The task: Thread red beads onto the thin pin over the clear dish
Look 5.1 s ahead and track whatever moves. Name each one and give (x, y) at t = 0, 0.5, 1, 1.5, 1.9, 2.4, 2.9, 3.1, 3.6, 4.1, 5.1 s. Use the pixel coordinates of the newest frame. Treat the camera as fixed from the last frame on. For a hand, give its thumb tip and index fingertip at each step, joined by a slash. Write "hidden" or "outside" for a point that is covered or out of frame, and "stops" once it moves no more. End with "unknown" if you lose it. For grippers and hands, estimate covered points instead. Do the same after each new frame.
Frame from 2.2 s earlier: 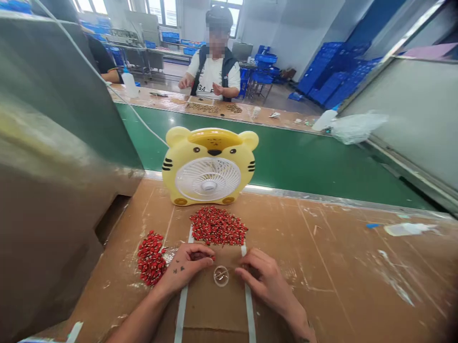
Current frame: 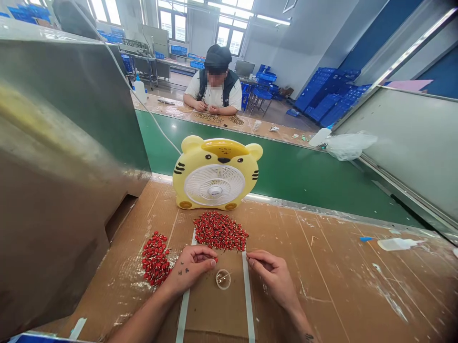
thin wooden pin: (223, 279) (223, 279) (223, 279) (223, 279) (223, 279) (223, 279) (223, 279) (224, 277) (224, 276) (225, 276) (226, 264)
red bead: (216, 260) (215, 257) (215, 258) (215, 261) (223, 246) hidden hidden hidden hidden hidden hidden
left hand: (219, 264)/(217, 259) (216, 261)/(215, 257) (215, 260)/(216, 258) (213, 261)/(217, 263) (210, 246)/(214, 246) (177, 235)/(182, 237) (169, 247)/(172, 255) (187, 252)/(194, 254) (217, 266)/(217, 261) stops
right hand: (248, 260)/(244, 260) (218, 259)/(217, 260) (218, 259)/(213, 260) (217, 259)/(211, 263) (227, 251)/(223, 248) (238, 275)/(233, 272) (232, 274)/(231, 280) (230, 272)/(231, 278) (230, 275)/(225, 280) (230, 276)/(229, 284) (236, 264)/(233, 270)

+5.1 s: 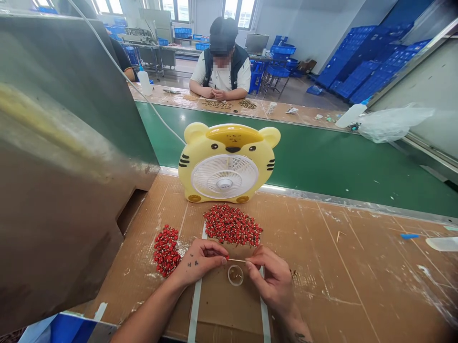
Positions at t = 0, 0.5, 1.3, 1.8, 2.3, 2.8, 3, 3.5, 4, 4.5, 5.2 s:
thin wooden pin: (238, 260) (237, 260) (236, 274) (236, 274) (236, 274) (236, 274) (236, 274) (236, 274) (236, 274) (236, 274) (232, 269)
red bead: (227, 258) (226, 255) (225, 254) (227, 255) (228, 256) (228, 256) (228, 257) (228, 260) (252, 244) (256, 245) hidden
left hand: (228, 261)/(228, 258) (227, 259)/(226, 255) (226, 257)/(224, 253) (227, 258)/(225, 254) (228, 258)/(228, 256) (225, 257)/(230, 258) (225, 257)/(231, 258) (225, 260)/(230, 260) (208, 243)/(214, 238) (182, 253)/(185, 262) (180, 247)/(187, 253)
right hand: (248, 262)/(246, 267) (249, 266)/(248, 274) (299, 280)/(294, 281) (271, 272)/(267, 276) (233, 259)/(231, 263) (233, 259)/(231, 264) (232, 258)/(230, 264) (233, 260)/(231, 271) (255, 243)/(253, 245) (258, 247)/(256, 251) (234, 263)/(233, 272)

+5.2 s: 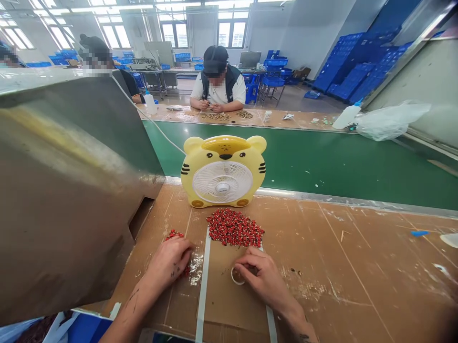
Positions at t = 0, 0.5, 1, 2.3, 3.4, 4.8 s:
thin wooden pin: (235, 270) (237, 271) (239, 272) (239, 254) (240, 275) (240, 275)
red bead: hidden (213, 254) (221, 245) (228, 253) stops
left hand: (186, 249)/(193, 256) (212, 254)/(217, 255) (221, 247)/(226, 242) (229, 254)/(232, 253) (228, 254)/(230, 252) (229, 256)/(232, 255)
right hand: (236, 263)/(236, 272) (242, 271)/(240, 275) (243, 270)/(243, 276) (248, 250)/(248, 257) (252, 267)/(251, 269) (235, 255)/(236, 260)

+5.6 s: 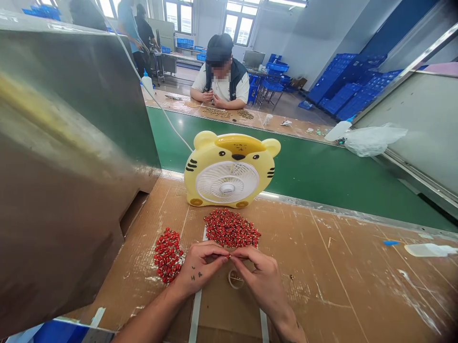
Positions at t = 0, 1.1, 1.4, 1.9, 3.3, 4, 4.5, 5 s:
red bead: (229, 256) (245, 228) (250, 236) hidden hidden hidden hidden hidden
red bead: hidden hidden hidden hidden hidden (193, 251) (213, 252) (220, 258)
left hand: (227, 258)/(232, 258) (195, 246)/(201, 244) (181, 250)/(184, 260) (186, 243)/(187, 253) (180, 248)/(188, 247) (188, 252)/(190, 253) (215, 252)/(220, 248) (223, 259)/(222, 256)
right hand: (234, 256)/(231, 259) (246, 229)/(244, 228) (253, 238)/(249, 238) (243, 281)/(242, 281) (244, 275)/(242, 282) (244, 274)/(240, 282) (242, 273)/(241, 281) (243, 274)/(244, 287)

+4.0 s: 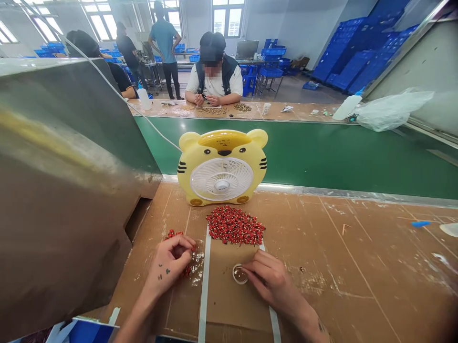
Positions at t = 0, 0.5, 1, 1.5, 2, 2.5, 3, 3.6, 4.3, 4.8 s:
thin wooden pin: (240, 270) (239, 270) (240, 274) (239, 273) (243, 265) (237, 259) (236, 258) (240, 269) (241, 273) (241, 273)
red bead: (194, 250) (213, 249) (221, 254) (223, 256) (227, 256) (227, 258) (227, 257) (224, 254) stops
left hand: (190, 252)/(191, 252) (215, 250)/(220, 245) (223, 256)/(223, 252) (223, 257)/(223, 253) (227, 260)/(229, 255) (228, 262)/(230, 258) (228, 260)/(229, 256) (227, 256)/(227, 253) stops
right hand: (246, 269)/(244, 277) (245, 268)/(245, 276) (246, 269)/(249, 282) (245, 267)/(248, 278) (254, 260)/(257, 271) (245, 255)/(247, 265) (244, 255)/(247, 266) (251, 272)/(250, 279) (265, 262)/(261, 257) (307, 269)/(299, 272)

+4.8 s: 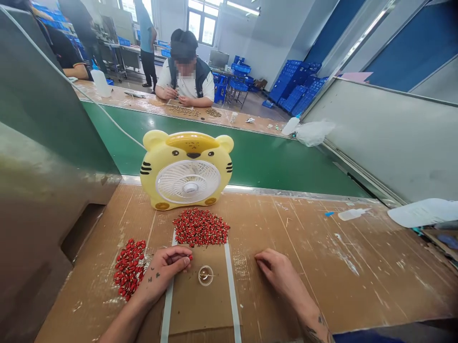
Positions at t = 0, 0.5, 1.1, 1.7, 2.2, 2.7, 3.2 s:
right hand: (261, 259)/(255, 263) (253, 260)/(250, 263) (251, 277)/(243, 280) (245, 277)/(241, 284) (211, 263)/(199, 263) (199, 259)/(192, 260) (197, 260)/(193, 264)

